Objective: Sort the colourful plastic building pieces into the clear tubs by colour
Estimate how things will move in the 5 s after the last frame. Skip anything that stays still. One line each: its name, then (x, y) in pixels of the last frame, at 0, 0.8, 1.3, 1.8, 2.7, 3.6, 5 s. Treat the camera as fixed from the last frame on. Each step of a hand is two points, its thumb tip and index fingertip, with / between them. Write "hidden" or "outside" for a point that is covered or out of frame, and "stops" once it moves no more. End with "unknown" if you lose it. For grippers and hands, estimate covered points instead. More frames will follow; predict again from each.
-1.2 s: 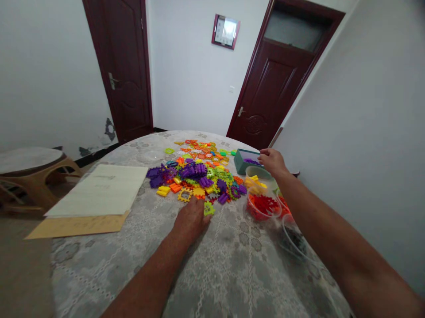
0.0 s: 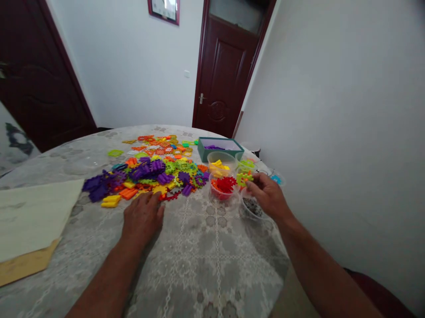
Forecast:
yellow toothed square piece: (160, 189) (164, 199) (166, 205) (181, 217) (160, 213) (155, 210) (167, 209)
yellow toothed frame piece: hidden hidden hidden hidden (166, 221) (160, 224) (175, 220)
small orange ridged block: hidden hidden hidden (186, 218) (183, 216) (248, 169) hidden
left hand: (161, 205)/(160, 194) (160, 209)/(158, 200) (169, 211)/(162, 205) (186, 225)/(179, 214) (163, 221)/(161, 214) (157, 219)/(158, 214) (172, 219)/(176, 212)
right hand: (247, 182)/(247, 181) (240, 162)/(237, 161) (189, 213)/(183, 211) (191, 214)/(183, 209) (185, 221)/(180, 214) (248, 172)/(248, 166) (190, 215)/(185, 209)

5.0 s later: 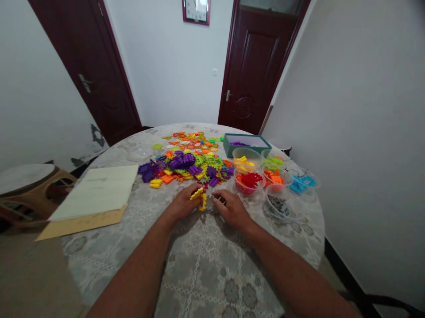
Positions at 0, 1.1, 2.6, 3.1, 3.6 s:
yellow toothed square piece: (197, 193) (196, 191) (212, 197) (253, 151) hidden
left hand: (201, 202)/(204, 196) (204, 197)/(202, 193) (212, 206)/(208, 196) (205, 202)/(204, 198) (166, 173)/(165, 168)
right hand: (215, 200)/(211, 195) (206, 201)/(204, 193) (217, 199)/(211, 193) (254, 150)/(256, 142) (201, 214)/(194, 214)

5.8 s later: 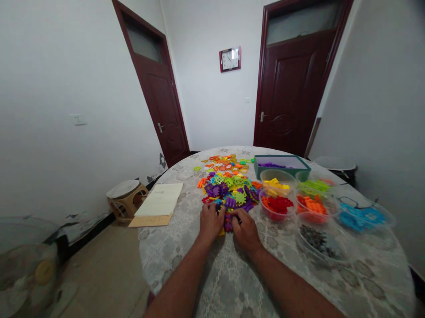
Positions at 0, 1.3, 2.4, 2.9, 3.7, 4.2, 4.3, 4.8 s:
bunch of purple pieces: hidden (232, 210) (235, 209) (240, 209) (231, 208) (228, 210) (232, 210) (230, 214)
right hand: (235, 218)/(229, 216) (240, 217)/(235, 210) (242, 211)/(238, 205) (244, 210)/(243, 199) (243, 210)/(242, 203) (233, 214)/(234, 204) (236, 212)/(236, 205) (232, 217)/(234, 212)

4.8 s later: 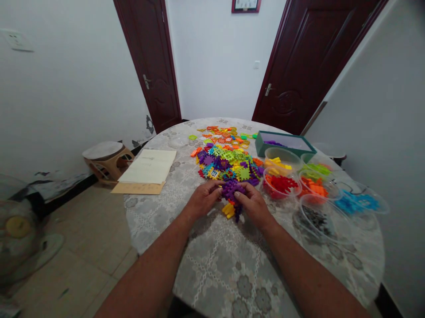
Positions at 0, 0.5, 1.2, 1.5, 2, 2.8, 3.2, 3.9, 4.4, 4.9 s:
bunch of purple pieces: (232, 190) (241, 187) (241, 186) (239, 185) (234, 187) (275, 140) hidden hidden hidden hidden
purple toothed square piece: (206, 207) (204, 207) (195, 198) hidden hidden hidden hidden hidden hidden hidden
purple gear piece: (238, 213) (238, 213) (238, 213) (238, 213) (238, 213) (238, 213) (238, 213) (238, 211) (239, 209) (259, 167)
left hand: (223, 189)/(226, 185) (207, 214)/(202, 196) (199, 202)/(196, 194) (226, 180)/(226, 188) (233, 190)/(232, 182) (218, 181)/(220, 184) (217, 180)/(218, 183) (227, 194)/(231, 193) (228, 192)/(230, 193) (212, 177)/(214, 179)
right hand: (235, 193)/(236, 188) (246, 186)/(247, 181) (246, 186)/(245, 181) (246, 185)/(246, 181) (238, 189)/(237, 183) (276, 144)/(277, 139) (283, 133)/(284, 127) (243, 215)/(237, 205) (246, 214)/(248, 213) (268, 170)/(267, 171)

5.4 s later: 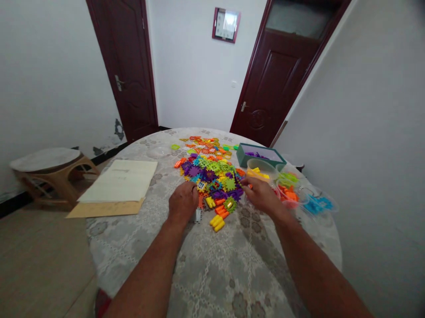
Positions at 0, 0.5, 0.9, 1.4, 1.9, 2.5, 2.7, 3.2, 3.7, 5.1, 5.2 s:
lime green gear with window: (230, 205) (230, 204) (230, 205) (244, 194) (296, 167) hidden hidden hidden hidden hidden hidden
clear tub of red pieces: (263, 193) (263, 193) (263, 193) (263, 193) (263, 193) (251, 194) (254, 192) (258, 189) (258, 192) (262, 195) (262, 195)
left hand: (194, 188)/(196, 189) (213, 203)/(217, 194) (214, 200)/(214, 200) (204, 189)/(204, 189) (204, 188)/(204, 184) stops
right hand: (244, 187)/(240, 183) (232, 207)/(231, 196) (234, 203)/(232, 199) (245, 194)/(246, 191) (303, 168)/(300, 163) (238, 198)/(236, 193) (252, 186)/(247, 184) (252, 196)/(256, 195) (264, 203)/(264, 203) (229, 215)/(221, 205) (232, 212)/(225, 205)

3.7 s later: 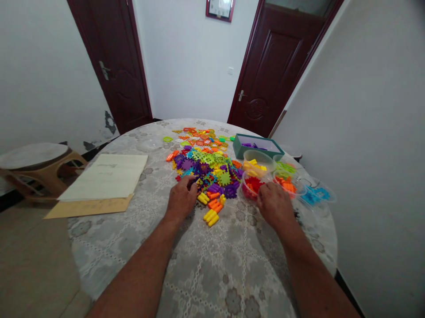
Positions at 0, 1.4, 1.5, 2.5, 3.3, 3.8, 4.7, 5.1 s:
large yellow ridged block: (211, 217) (211, 217) (211, 217) (209, 220) (254, 165) hidden hidden hidden
left hand: (194, 184)/(196, 179) (194, 184)/(198, 178) (193, 184)/(196, 178) (190, 181)/(192, 180) (189, 180)/(192, 179) (196, 182)/(201, 178) (181, 178)/(184, 175) (180, 178)/(183, 177)
right hand: (261, 196)/(260, 196) (223, 210)/(215, 200) (227, 207)/(220, 200) (211, 229)/(208, 222) (253, 168)/(255, 162) (231, 175)/(228, 173) (248, 152)/(246, 149) (190, 222)/(183, 206)

